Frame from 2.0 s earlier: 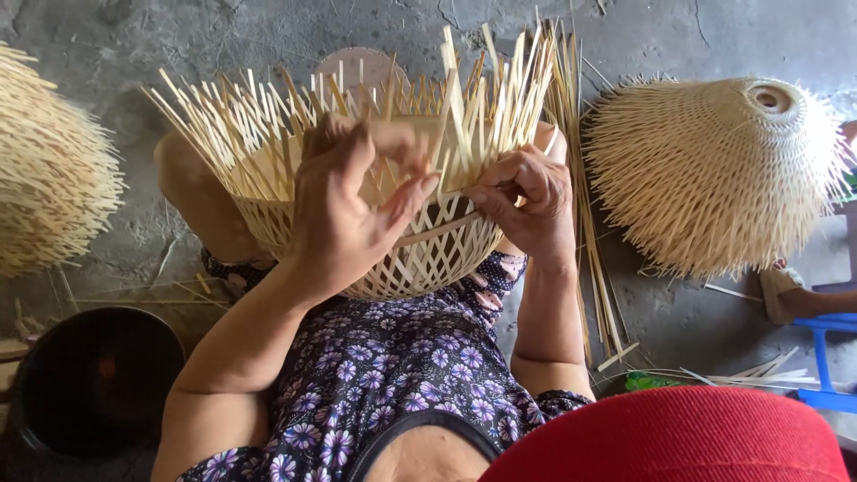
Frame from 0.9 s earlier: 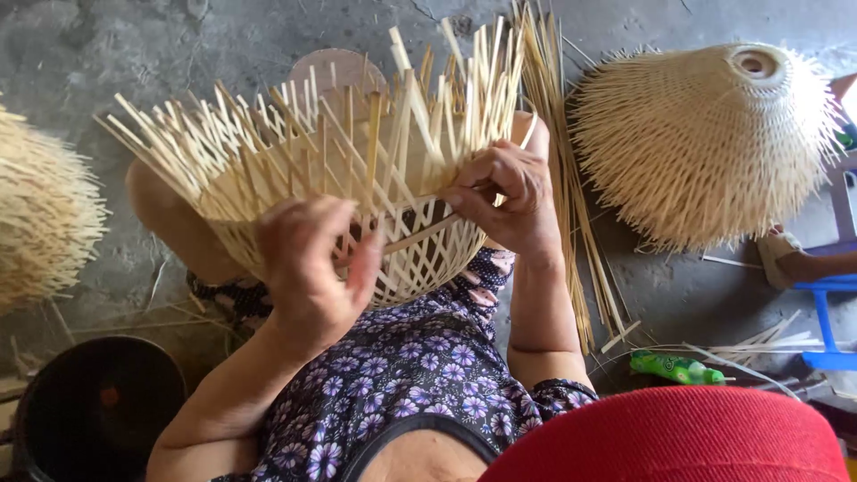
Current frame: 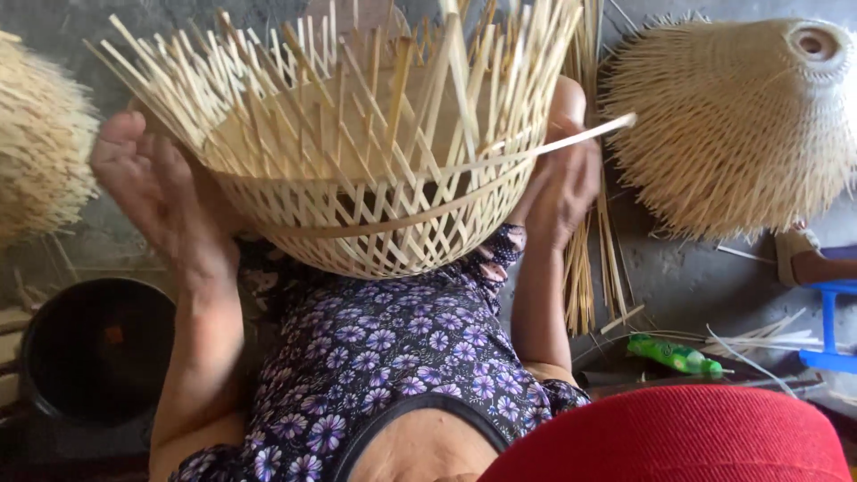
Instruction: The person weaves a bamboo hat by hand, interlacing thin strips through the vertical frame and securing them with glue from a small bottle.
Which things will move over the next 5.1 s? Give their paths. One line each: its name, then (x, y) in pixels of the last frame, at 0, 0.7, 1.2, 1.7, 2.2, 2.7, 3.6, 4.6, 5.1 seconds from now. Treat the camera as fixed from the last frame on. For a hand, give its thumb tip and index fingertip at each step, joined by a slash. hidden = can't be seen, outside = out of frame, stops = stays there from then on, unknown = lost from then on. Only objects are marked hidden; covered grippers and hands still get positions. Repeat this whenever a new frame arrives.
long thin bamboo strip: (536, 151) (536, 151) (489, 147) (504, 144) (584, 182) (593, 238) (601, 197) (584, 219) (571, 214)
left hand: (177, 150)/(139, 124) (185, 146)/(180, 129) (350, 167)/(322, 148) (362, 164)/(338, 137) (380, 170)/(353, 163) (392, 175)/(367, 169) (385, 175)/(361, 156) (390, 179)/(352, 175) (384, 175)/(357, 178)
right hand: (575, 156)/(572, 122) (542, 151)/(557, 112) (435, 249)/(451, 208) (461, 255)/(464, 235) (434, 151)/(444, 96) (401, 148)/(422, 129) (385, 169)/(401, 147) (398, 145)/(416, 143) (379, 158)/(393, 140)

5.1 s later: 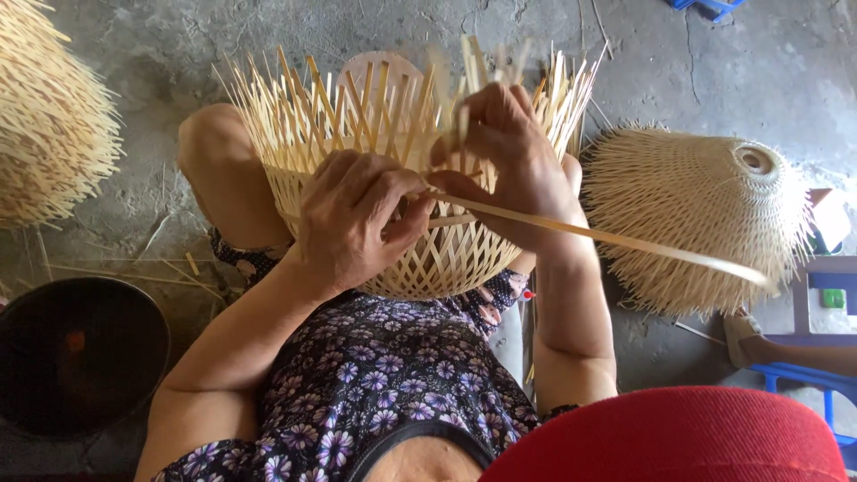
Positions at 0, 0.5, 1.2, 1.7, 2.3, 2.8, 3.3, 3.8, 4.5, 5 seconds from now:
long thin bamboo strip: (596, 234) (634, 178) (538, 163) (562, 145) (557, 142) (547, 145) (546, 147) (538, 147) (550, 148) (554, 153)
left hand: (429, 190)/(408, 187) (418, 181)/(405, 178) (429, 168)/(406, 170) (451, 161)/(429, 160) (445, 155)/(419, 160) (436, 148)/(414, 150) (422, 161)/(406, 159) (425, 167)/(400, 158) (422, 164)/(401, 149) (420, 178)/(395, 156)
right hand: (429, 175)/(444, 161) (422, 203)/(426, 183) (477, 167)/(487, 161) (467, 229)/(477, 186) (457, 252)/(484, 187) (505, 223)/(521, 198) (449, 290)/(474, 227) (421, 318)/(462, 233) (477, 286)/(492, 225) (526, 186)/(532, 169)

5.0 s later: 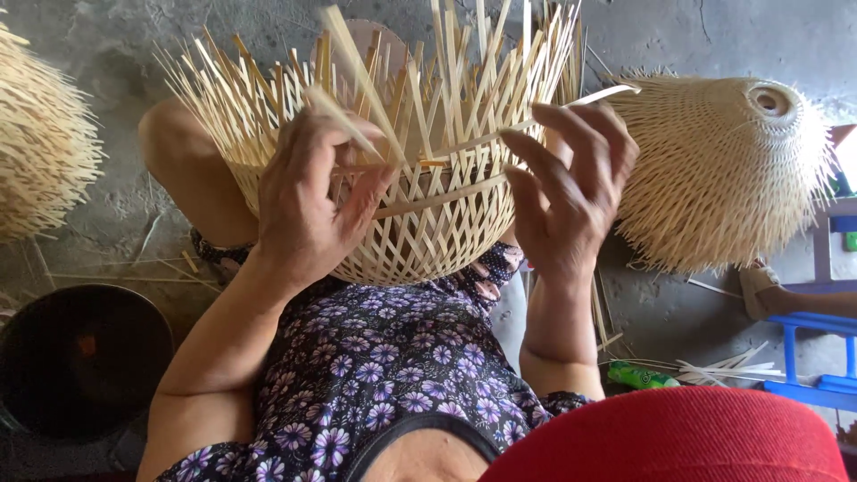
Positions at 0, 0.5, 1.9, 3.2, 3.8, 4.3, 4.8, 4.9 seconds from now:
long thin bamboo strip: (536, 122) (537, 135) (542, 141) (525, 144) (515, 137) (522, 144) (514, 149) (514, 151)
left hand: (393, 160)/(362, 138) (409, 191)/(375, 145) (388, 189)/(384, 189) (387, 183)/(381, 154) (354, 197)/(325, 153) (420, 227)/(404, 165) (413, 228)/(409, 161) (415, 223)/(414, 167)
right hand: (505, 161)/(511, 142) (453, 161)/(464, 154) (400, 187)/(393, 158) (437, 175)/(442, 158) (436, 185)/(440, 167) (460, 162)/(466, 147) (452, 158)/(453, 146) (463, 153)/(466, 140)

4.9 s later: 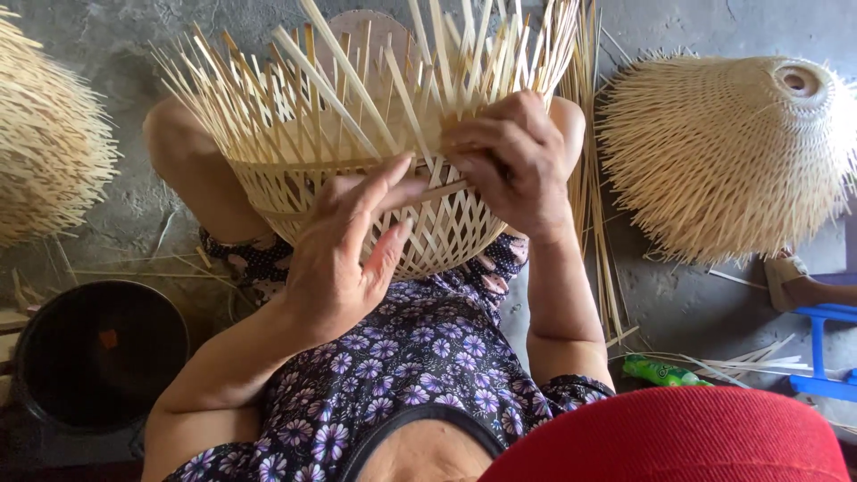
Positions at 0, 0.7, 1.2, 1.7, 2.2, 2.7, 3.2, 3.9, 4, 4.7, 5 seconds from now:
woven bamboo hat frame: (382, 163) (376, 163) (377, 158) (377, 161) (372, 164) (381, 166) (364, 169) (374, 160) (375, 159) (384, 163) (373, 166)
long thin bamboo strip: (509, 141) (503, 135) (520, 127) (511, 130) (512, 129) (517, 138) (501, 143) (539, 143) (532, 145) (538, 151) (527, 147)
left hand: (409, 221)/(400, 164) (406, 163)/(416, 137) (408, 161)/(412, 134) (405, 161)/(426, 134) (386, 149)/(398, 134) (381, 167)/(381, 157) (416, 193)/(390, 161) (448, 194)/(419, 157) (449, 195)/(417, 158) (438, 205)/(390, 152) (442, 202)/(410, 156)
right hand: (456, 145)/(458, 132) (465, 255)/(477, 185) (462, 260)/(476, 187) (454, 259)/(486, 164) (520, 254)/(562, 177) (532, 221)/(564, 183) (529, 183)/(544, 167) (448, 161)/(485, 130) (449, 166)/(472, 136) (455, 156)/(485, 150) (451, 159)/(484, 151)

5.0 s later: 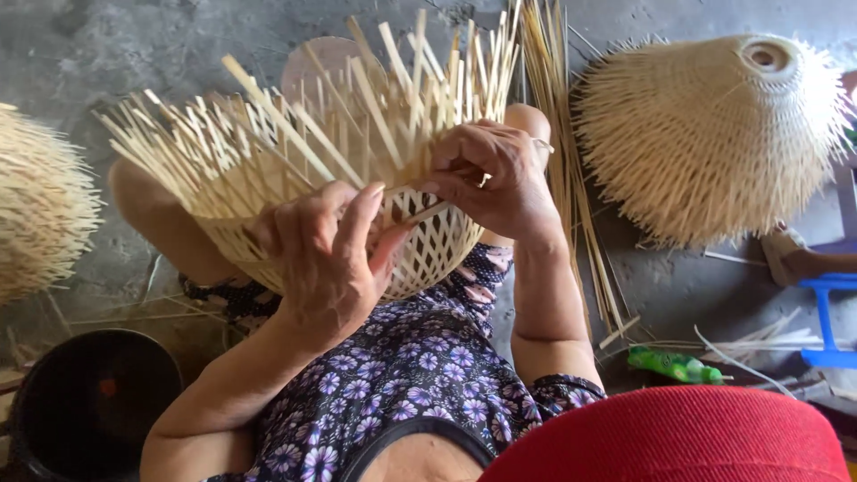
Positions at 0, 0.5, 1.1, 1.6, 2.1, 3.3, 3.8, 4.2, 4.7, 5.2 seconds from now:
long thin bamboo strip: (489, 161) (492, 163) (481, 169) (479, 177) (480, 178) (493, 174) (485, 175) stops
left hand: (412, 223)/(370, 184) (378, 248)/(289, 215) (364, 265)/(255, 226) (377, 250)/(317, 207) (285, 264)/(199, 237) (314, 196)/(287, 192) (335, 183)/(284, 141) (334, 191)/(309, 195) (368, 182)/(345, 183) (373, 176)/(336, 131)
right hand: (416, 179)/(448, 168) (427, 175)/(461, 170) (425, 182)/(453, 171) (431, 185)/(455, 176) (435, 184)/(453, 173) (436, 185)/(458, 175) (432, 189)/(455, 179) (419, 192)/(452, 182) (416, 193)/(450, 185) (417, 189)/(443, 180)

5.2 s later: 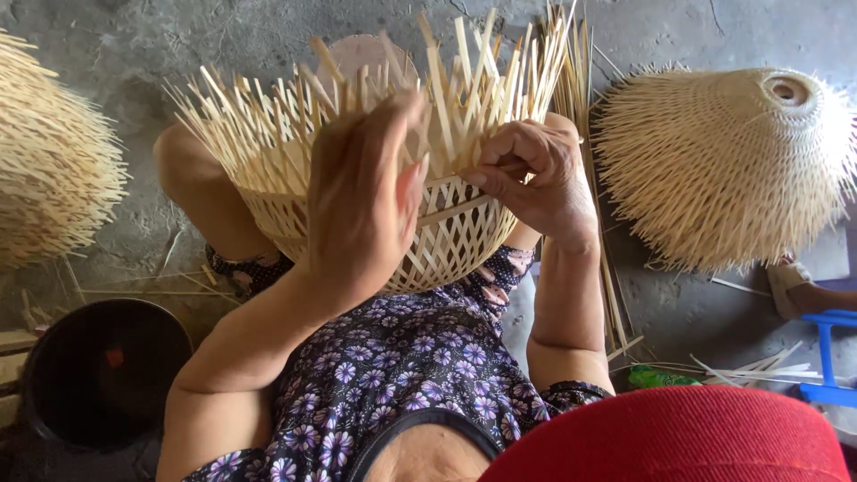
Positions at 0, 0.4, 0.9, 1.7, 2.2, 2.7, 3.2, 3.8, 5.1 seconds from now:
woven bamboo hat frame: (378, 181) (382, 179) (381, 176) (377, 173) (394, 173) (395, 172) (453, 176) (458, 175) (394, 168)
long thin bamboo strip: (529, 163) (534, 158) (571, 152) (536, 157) (632, 183) (589, 192) (721, 204) (692, 261) (602, 284)
small glue bottle with red nozzle: (538, 271) (538, 271) (538, 271) (538, 271) (538, 271) (538, 271) (538, 271) (548, 260) (626, 208)
left hand: (427, 155)/(412, 102) (444, 131)/(412, 61) (435, 200)/(416, 159) (438, 198)/(416, 156) (436, 199)/(420, 163) (431, 199)/(422, 166) (419, 224)/(416, 192) (390, 221)/(374, 205) (444, 216)/(432, 189)
right hand: (465, 174)/(490, 168) (467, 174)/(488, 167) (461, 196)/(477, 189) (450, 181)/(466, 177) (448, 196)/(458, 189) (455, 194)/(461, 181) (525, 186)/(537, 172) (563, 242)/(564, 245) (642, 210)/(639, 184)

